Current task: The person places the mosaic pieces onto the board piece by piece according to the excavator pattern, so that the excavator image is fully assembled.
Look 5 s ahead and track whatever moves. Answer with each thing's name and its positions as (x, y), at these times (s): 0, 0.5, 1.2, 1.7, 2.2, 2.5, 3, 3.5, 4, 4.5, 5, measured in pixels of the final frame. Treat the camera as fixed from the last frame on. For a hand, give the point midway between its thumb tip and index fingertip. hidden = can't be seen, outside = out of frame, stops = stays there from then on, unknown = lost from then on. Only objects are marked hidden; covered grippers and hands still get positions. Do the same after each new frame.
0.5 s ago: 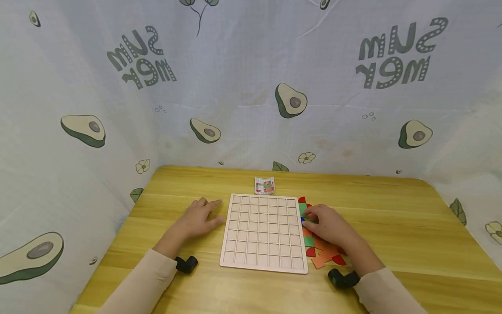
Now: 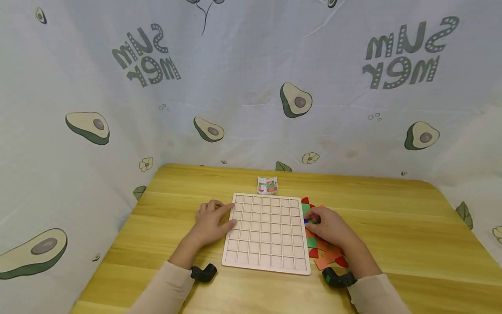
right hand: (314, 225) (315, 223) (316, 222) (306, 223) (305, 223) (305, 223) (319, 213) (335, 209) (335, 213) (344, 212) (341, 214)

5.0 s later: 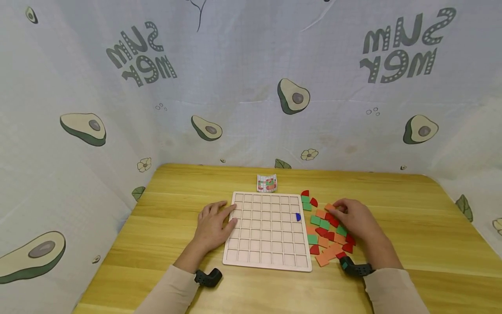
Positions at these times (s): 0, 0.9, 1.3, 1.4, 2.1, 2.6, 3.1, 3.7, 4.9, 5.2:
orange square tile: (329, 208) (297, 227) stops
red quarter-circle tile: (314, 202) (314, 202) (314, 202) (314, 202) (314, 202) (316, 203) (317, 205) (318, 207) (294, 225) (296, 228)
right hand: (341, 210) (307, 232) (308, 231) (309, 228) (327, 209) (325, 206) (327, 209) (325, 211) (300, 231) (305, 233)

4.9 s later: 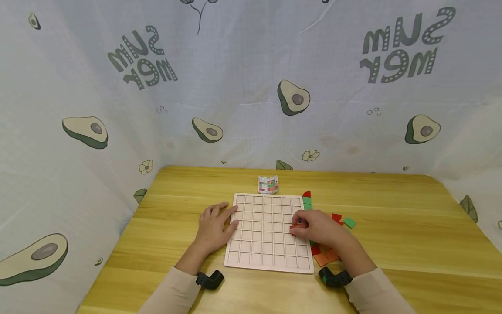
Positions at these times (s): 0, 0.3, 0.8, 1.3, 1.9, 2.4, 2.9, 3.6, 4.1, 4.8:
red quarter-circle tile: (295, 226) (297, 230) (297, 237) (296, 239) (295, 237) (297, 238) stops
red quarter-circle tile: (336, 217) (336, 217) (336, 217) (336, 217) (336, 217) (336, 217) (336, 217) (336, 217) (335, 216) (325, 210)
right hand: (302, 232) (306, 234) (308, 237) (303, 237) (303, 241) (304, 241) (307, 238) (352, 220) (347, 219) (338, 216)

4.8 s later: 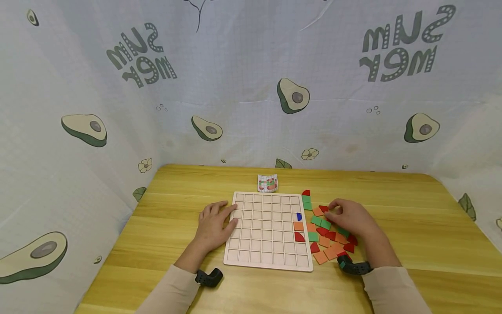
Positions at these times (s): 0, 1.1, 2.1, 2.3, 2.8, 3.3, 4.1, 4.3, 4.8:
red quarter-circle tile: (324, 208) (316, 211) (298, 246) stops
right hand: (338, 215) (326, 217) (308, 248) (308, 248) (309, 249) (312, 242) (330, 215) stops

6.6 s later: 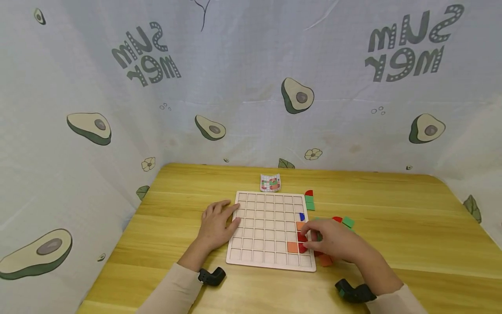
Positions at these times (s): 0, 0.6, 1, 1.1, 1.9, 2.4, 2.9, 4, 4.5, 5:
orange square tile: (328, 243) (328, 243) (328, 238) (328, 238) (302, 239) (292, 236) stops
green square tile: (318, 220) (318, 220) (318, 220) (318, 220) (318, 220) (318, 220) (318, 220) (318, 219) (310, 218) (290, 225)
right hand: (312, 245) (339, 248) (339, 245) (339, 245) (314, 244) (304, 240) (304, 239) (332, 225) (322, 224) (303, 229)

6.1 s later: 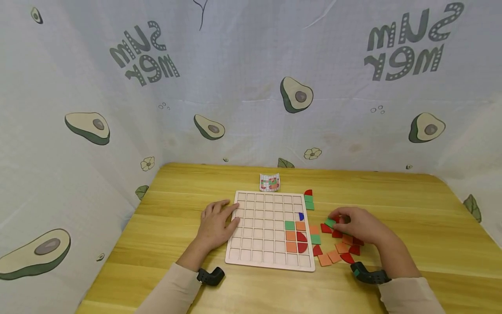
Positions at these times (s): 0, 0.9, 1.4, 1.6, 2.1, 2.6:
green square tile: (330, 223) (323, 218) (298, 218) (292, 218) stops
right hand: (340, 225) (334, 224) (310, 223) (304, 222) (300, 218) (312, 216)

